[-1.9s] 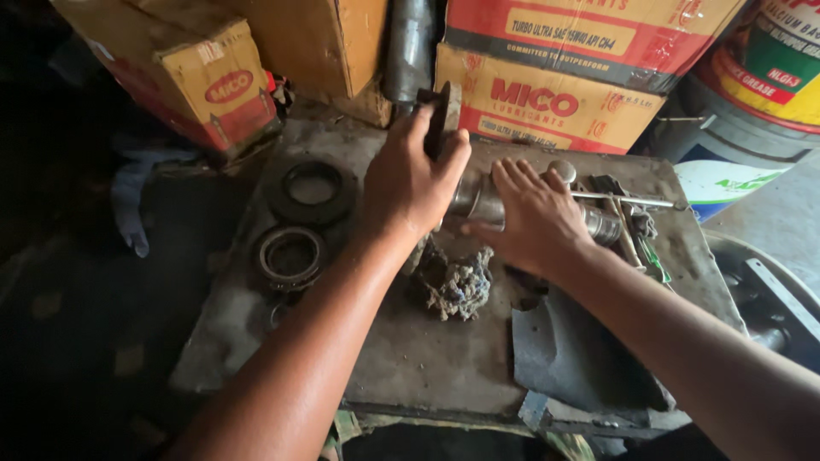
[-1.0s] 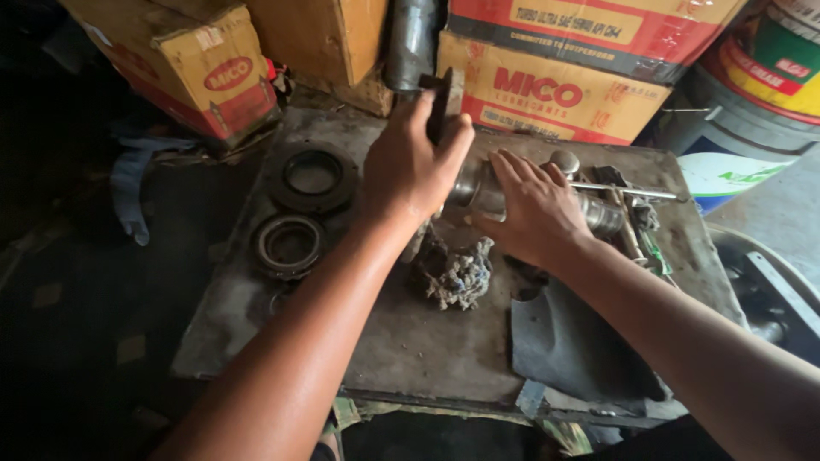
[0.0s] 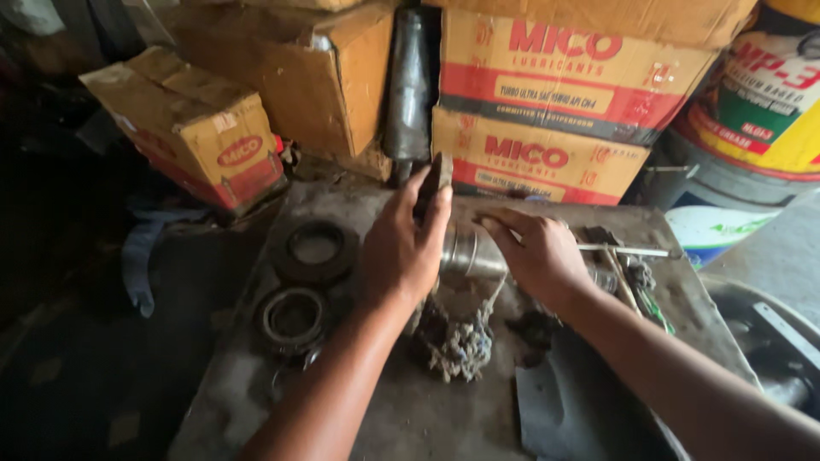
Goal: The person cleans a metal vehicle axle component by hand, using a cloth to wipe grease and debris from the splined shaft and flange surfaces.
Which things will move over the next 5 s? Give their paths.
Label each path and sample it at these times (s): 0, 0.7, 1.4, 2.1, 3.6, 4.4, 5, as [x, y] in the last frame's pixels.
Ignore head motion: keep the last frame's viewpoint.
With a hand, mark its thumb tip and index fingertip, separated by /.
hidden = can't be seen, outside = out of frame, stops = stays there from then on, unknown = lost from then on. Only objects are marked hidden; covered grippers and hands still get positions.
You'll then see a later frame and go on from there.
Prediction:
flanged splined metal axle shaft: [469, 254] [459, 243] [458, 263] [478, 255] [473, 261] [459, 273] [466, 268]
small dark sandpaper scrap: [495, 224] hidden hidden [508, 193] [501, 188] hidden hidden
left hand: [445, 194]/[427, 170] [419, 193]/[423, 205] [414, 196]/[420, 206] [416, 196]/[417, 199] [424, 198]/[425, 198] [450, 199]/[436, 191] [449, 210]/[443, 212]
right hand: [486, 224]/[484, 210] [466, 252]/[444, 173] [482, 220]/[460, 210] [497, 211]/[498, 195] [509, 199]/[497, 188] [467, 204]/[443, 209] [457, 215]/[447, 217]

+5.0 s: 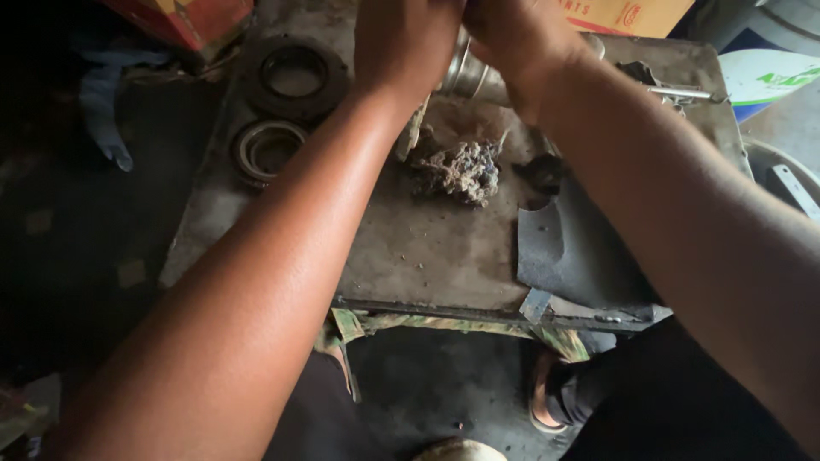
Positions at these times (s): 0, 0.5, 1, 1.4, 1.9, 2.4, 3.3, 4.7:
flanged splined metal axle shaft: [474, 77] [485, 58] [524, 73] [484, 69] [509, 72] [503, 66] [505, 54] [519, 55]
right hand: outside/[453, 6] [489, 36]/outside outside outside outside outside outside outside/[446, 2]

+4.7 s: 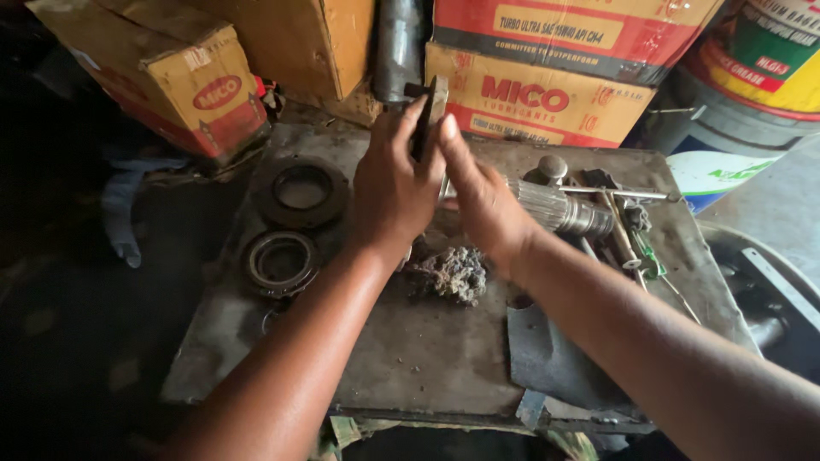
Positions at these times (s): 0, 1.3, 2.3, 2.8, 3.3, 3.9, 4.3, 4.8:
flanged splined metal axle shaft: [493, 195] [488, 188] [494, 191] [481, 195] [485, 195] [456, 196] [457, 190] [451, 187]
left hand: [444, 130]/[427, 95] [447, 133]/[434, 101] [445, 132]/[431, 97] [443, 132]/[427, 100] [442, 129]/[425, 99] [441, 130]/[425, 100] [431, 120]/[428, 99] [420, 116]/[426, 98]
right hand: [460, 130]/[432, 146] [435, 155]/[417, 156] [441, 141]/[439, 129] [477, 99]/[430, 123] [477, 117]/[429, 131] [478, 92]/[427, 126] [484, 105]/[453, 119] [493, 96]/[451, 115]

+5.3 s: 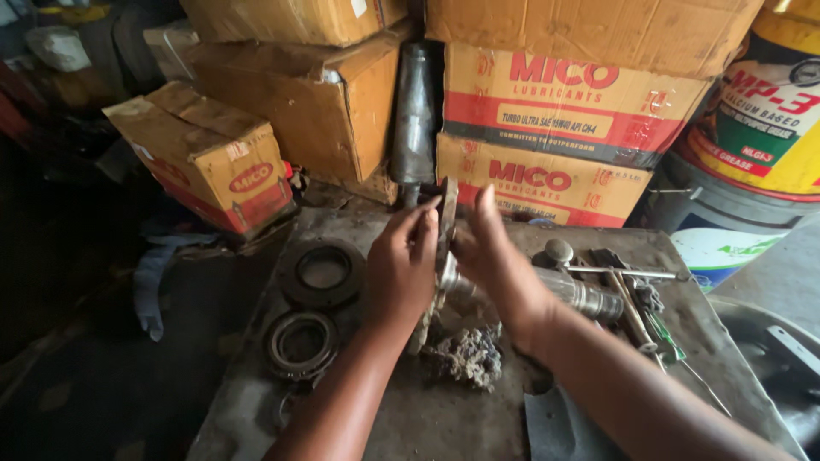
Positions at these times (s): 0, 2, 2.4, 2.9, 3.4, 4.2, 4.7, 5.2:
flanged splined metal axle shaft: [466, 278] [494, 276] [490, 274] [461, 282] [478, 278] [461, 278] stops
right hand: [509, 205]/[460, 203] [491, 224]/[457, 237] [458, 328]/[441, 274] [469, 235]/[471, 208] [475, 216]/[456, 206] [488, 208]/[465, 194] [470, 200]/[454, 200] [463, 219]/[457, 200]

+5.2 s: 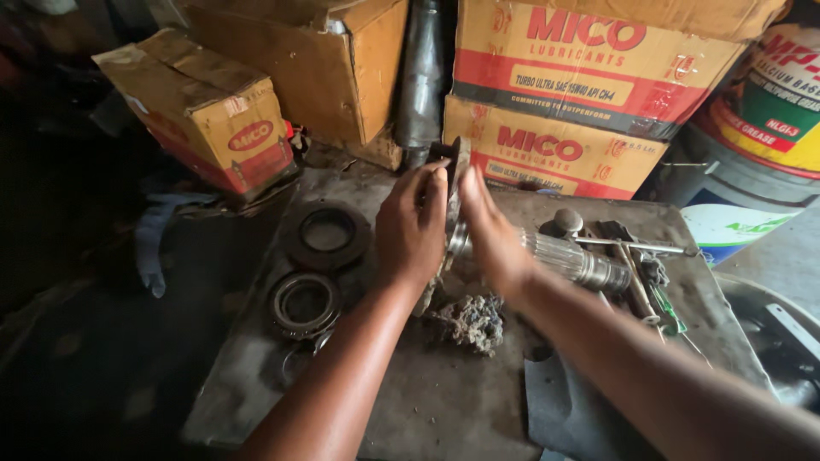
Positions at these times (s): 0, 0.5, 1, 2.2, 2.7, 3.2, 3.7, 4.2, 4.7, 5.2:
flanged splined metal axle shaft: [477, 243] [493, 237] [474, 241] [472, 239] [497, 242] [475, 241] [483, 253] [483, 251] [496, 254] [476, 253]
left hand: [440, 172]/[445, 162] [437, 168]/[446, 156] [437, 168]/[444, 159] [443, 172]/[443, 158] [445, 173]/[446, 161] [446, 171]/[439, 182] [454, 166]/[450, 156] [460, 172]/[456, 172] [434, 173]/[448, 186] [438, 174]/[444, 164]
right hand: [476, 179]/[468, 161] [463, 207]/[475, 169] [490, 160]/[457, 163] [485, 178]/[471, 175] [464, 239]/[469, 189] [498, 193]/[491, 172] [487, 207]/[477, 186] [497, 189]/[474, 183] [518, 213]/[484, 194] [535, 199]/[473, 178]

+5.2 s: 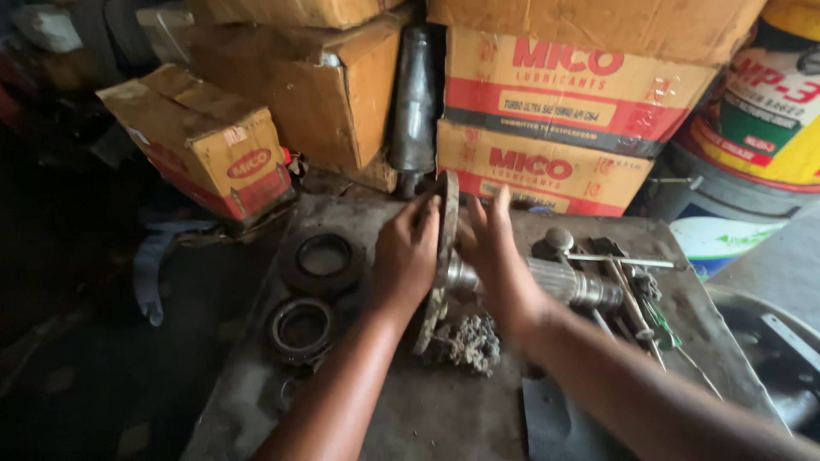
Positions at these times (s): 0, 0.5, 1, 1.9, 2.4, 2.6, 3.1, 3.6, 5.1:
flanged splined metal axle shaft: [471, 274] [470, 279] [471, 274] [468, 271] [474, 280] [471, 275] [472, 277] [470, 278] [492, 278]
right hand: [527, 220]/[468, 201] [503, 188]/[462, 186] [503, 192]/[475, 175] [499, 212]/[469, 198] [484, 235]/[466, 208] [486, 187]/[466, 180] [490, 217]/[478, 197] [477, 221]/[465, 201] [498, 230]/[465, 214]

